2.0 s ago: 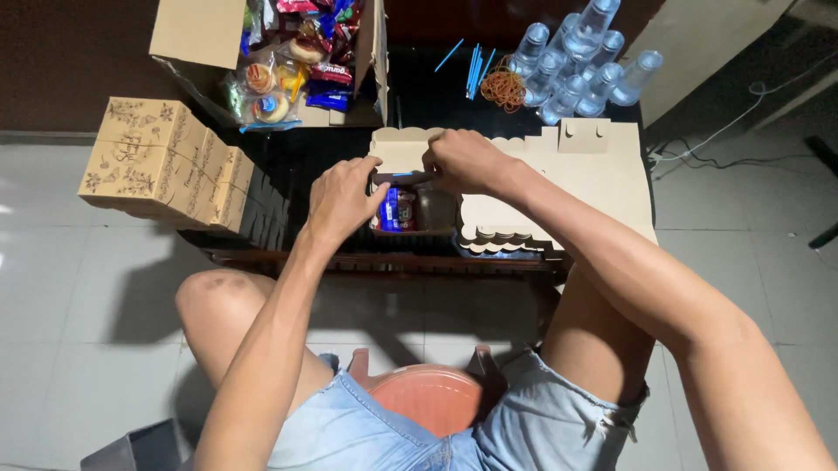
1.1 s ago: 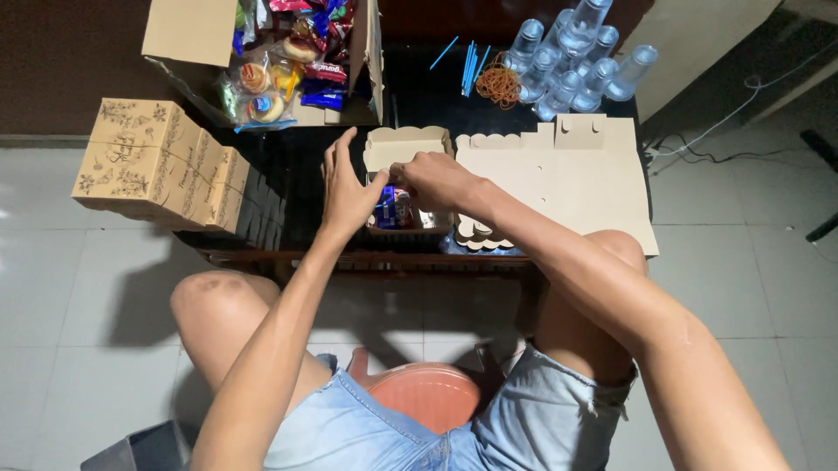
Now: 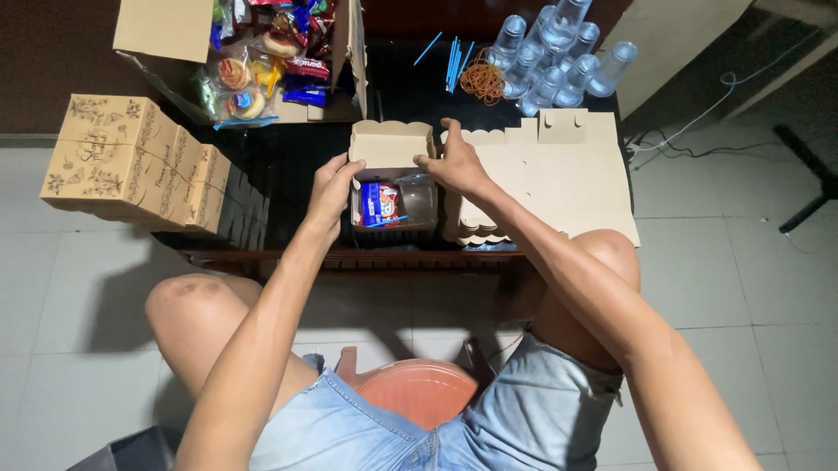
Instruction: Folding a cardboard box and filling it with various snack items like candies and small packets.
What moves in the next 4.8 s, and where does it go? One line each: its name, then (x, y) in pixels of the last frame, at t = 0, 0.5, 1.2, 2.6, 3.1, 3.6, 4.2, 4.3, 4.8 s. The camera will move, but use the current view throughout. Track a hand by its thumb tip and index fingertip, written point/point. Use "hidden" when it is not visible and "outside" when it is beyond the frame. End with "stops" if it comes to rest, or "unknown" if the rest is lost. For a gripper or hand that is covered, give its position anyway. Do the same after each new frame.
floral printed kraft snack box: (394, 184) (395, 179) (388, 163) (388, 181) (389, 174) (388, 165) (390, 162) (390, 162) (389, 175)
left hand: (371, 160)/(358, 150) (375, 164)/(350, 149) (371, 153)/(349, 130) (348, 191)/(349, 151) (347, 176)/(347, 152) (348, 153)/(354, 139) (377, 145)/(371, 152) (373, 147)/(363, 149) (332, 177)/(359, 148)
right hand: (415, 160)/(441, 123) (400, 158)/(426, 145) (396, 131)/(423, 124) (410, 173)/(422, 146) (414, 171)/(426, 114) (411, 165)/(432, 105) (407, 160)/(434, 103) (409, 157)/(436, 104) (435, 160)/(420, 134)

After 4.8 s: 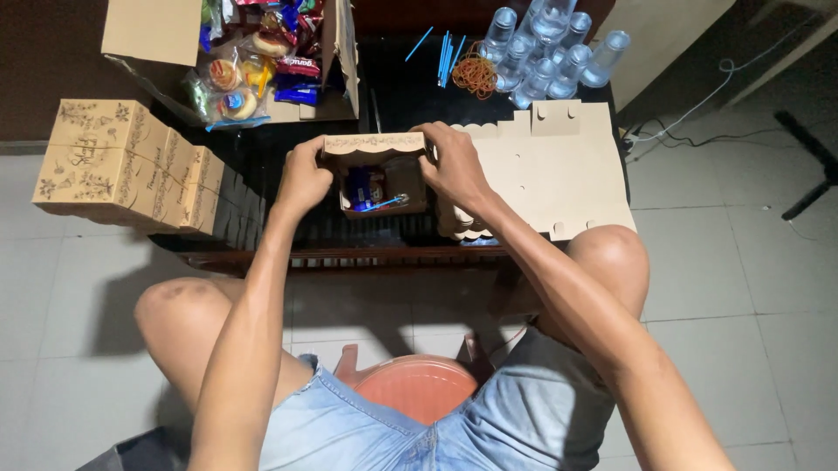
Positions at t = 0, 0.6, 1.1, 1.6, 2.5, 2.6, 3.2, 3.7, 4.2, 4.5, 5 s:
floral printed kraft snack box: (380, 173) (378, 185) (382, 189) (385, 184) (385, 184) (383, 184) (380, 190) (380, 193) (380, 225) stops
left hand: (322, 176)/(349, 146) (333, 198)/(352, 161) (358, 185)/(339, 192) (355, 185)/(348, 197) (355, 192)/(327, 185) (356, 193)/(327, 178) (358, 206)/(339, 185) (362, 184)/(351, 164) (372, 243)/(352, 200) (384, 245)/(359, 203) (384, 245)/(355, 204)
right hand: (425, 157)/(409, 131) (409, 194)/(399, 163) (417, 190)/(427, 172) (417, 187)/(426, 194) (411, 196)/(429, 189) (411, 195)/(427, 188) (413, 196)/(414, 183) (416, 194)/(422, 189) (387, 240)/(419, 212) (384, 231)/(397, 218) (395, 218)/(406, 218)

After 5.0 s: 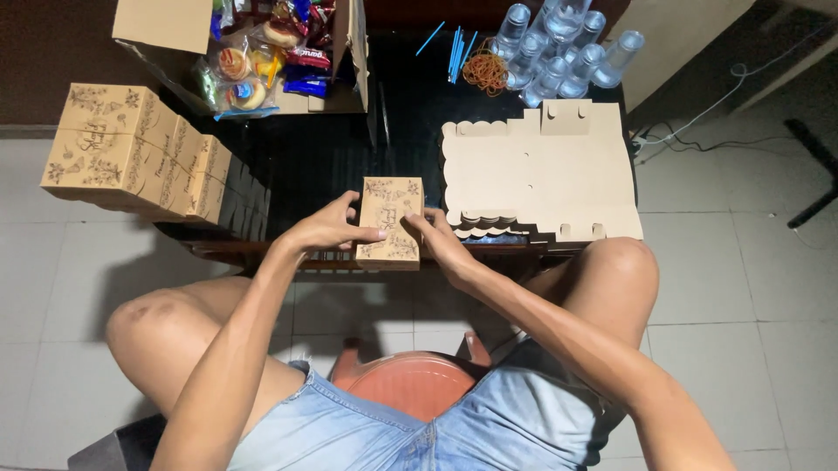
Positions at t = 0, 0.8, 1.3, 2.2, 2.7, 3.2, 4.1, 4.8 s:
floral printed kraft snack box: (390, 222) (413, 194) (414, 181) (365, 155) (370, 159) (373, 159) (390, 152) (385, 207)
thin tan rubber band: hidden hidden hidden hidden (486, 45) (509, 26) (504, 21) (417, 111)
left hand: (391, 240)/(362, 198) (402, 183)/(377, 149) (406, 163)/(389, 134) (344, 130)/(329, 115) (352, 136)/(335, 118) (349, 137)/(340, 122) (367, 128)/(363, 111) (370, 162)/(382, 141)
right hand: (403, 213)/(413, 214) (430, 178)/(441, 167) (436, 167)/(442, 156) (463, 94)/(483, 95) (475, 63)/(480, 50) (517, 31)/(512, 28) (504, 15)/(504, 13) (412, 120)/(411, 104)

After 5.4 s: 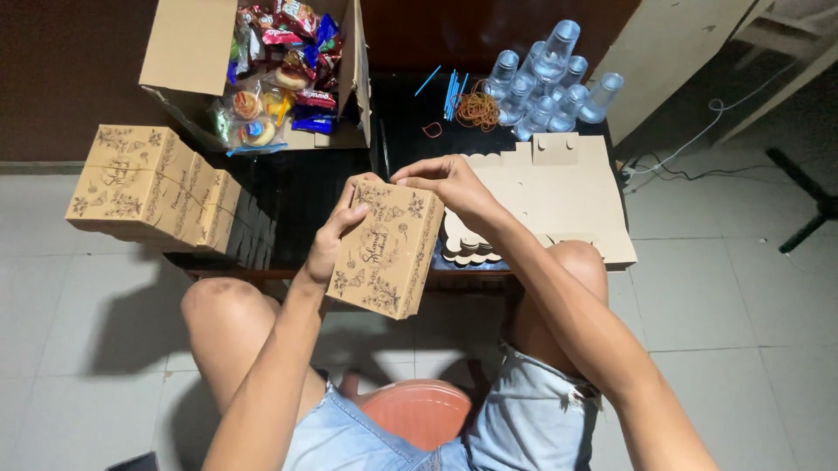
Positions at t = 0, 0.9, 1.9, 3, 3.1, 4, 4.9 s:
floral printed kraft snack box: (385, 249) (389, 272) (397, 271) (396, 274) (397, 271) (386, 243) (379, 252)
thin tan rubber band: (394, 182) (411, 199) (396, 203) (395, 209) (399, 205) (396, 179) (394, 183)
left hand: (366, 205)/(379, 182) (385, 224)/(406, 203) (400, 229)/(412, 203) (401, 231)/(406, 217) (405, 231)/(413, 221) (388, 199)/(392, 193) (372, 209)/(386, 180)
right hand: (397, 186)/(393, 178) (409, 195)/(415, 205) (396, 197)/(391, 207) (399, 204)/(391, 216) (402, 200)/(394, 210) (398, 188)/(401, 190) (413, 186)/(418, 199)

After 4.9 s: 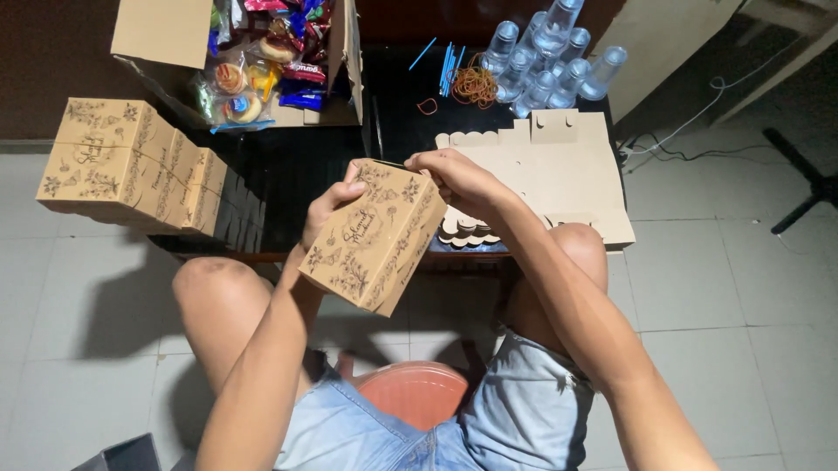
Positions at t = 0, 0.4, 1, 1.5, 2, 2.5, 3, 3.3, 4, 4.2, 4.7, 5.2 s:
floral printed kraft snack box: (373, 235) (351, 205) (373, 212) (385, 219) (375, 199) (379, 183) (387, 189) (394, 189) (408, 177) (410, 173) (416, 165) (399, 173)
thin tan rubber band: (389, 164) (399, 159) (416, 151) (407, 164) (384, 158) (385, 141) (393, 139) (385, 141) (396, 137) (399, 137) (406, 142) (393, 152)
left hand: (366, 191)/(380, 160) (332, 167)/(358, 160) (372, 179)/(366, 180) (387, 181)/(398, 190) (367, 164)/(364, 174) (366, 149)/(348, 159) (369, 153)/(355, 165) (373, 159)/(333, 171) (354, 150)/(353, 185) (366, 155)/(368, 185) (373, 168)/(377, 171) (396, 172)/(384, 154)
right hand: (408, 167)/(414, 180) (407, 178)/(404, 183) (422, 147)/(421, 158) (414, 175)/(422, 169) (390, 185)/(399, 173) (392, 163)/(412, 155) (384, 169)/(407, 145) (389, 165)/(396, 140) (411, 151)/(412, 129) (414, 147)/(418, 129) (422, 143)/(429, 118) (404, 152)/(425, 121)

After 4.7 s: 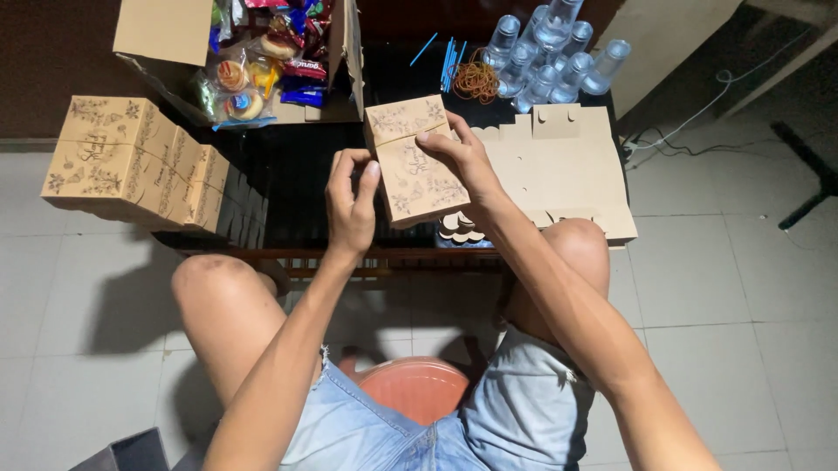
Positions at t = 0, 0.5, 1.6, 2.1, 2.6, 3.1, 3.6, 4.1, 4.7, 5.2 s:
floral printed kraft snack box: (416, 160) (399, 168) (388, 173) (380, 159) (370, 177) (387, 159) (396, 151) (401, 163) (399, 163) (387, 158)
thin tan rubber band: (406, 136) (393, 147) (380, 157) (375, 146) (366, 168) (384, 153) (391, 148) (397, 157) (393, 163) (384, 156)
left hand: (373, 162)/(377, 165) (396, 166)/(384, 148) (389, 176)/(375, 154) (384, 163)/(368, 144) (335, 136)/(350, 136) (381, 152)/(378, 147) (391, 169)/(378, 150) (404, 189)/(390, 153) (403, 187)/(390, 156) (387, 178)/(376, 150)
right hand: (422, 137)/(429, 112) (404, 146)/(425, 115) (391, 147)/(392, 159) (385, 151)/(391, 155) (364, 169)/(385, 153) (396, 150)/(408, 148) (403, 144)/(410, 140) (416, 112)/(425, 127) (394, 134)/(419, 133) (388, 158)/(417, 141)

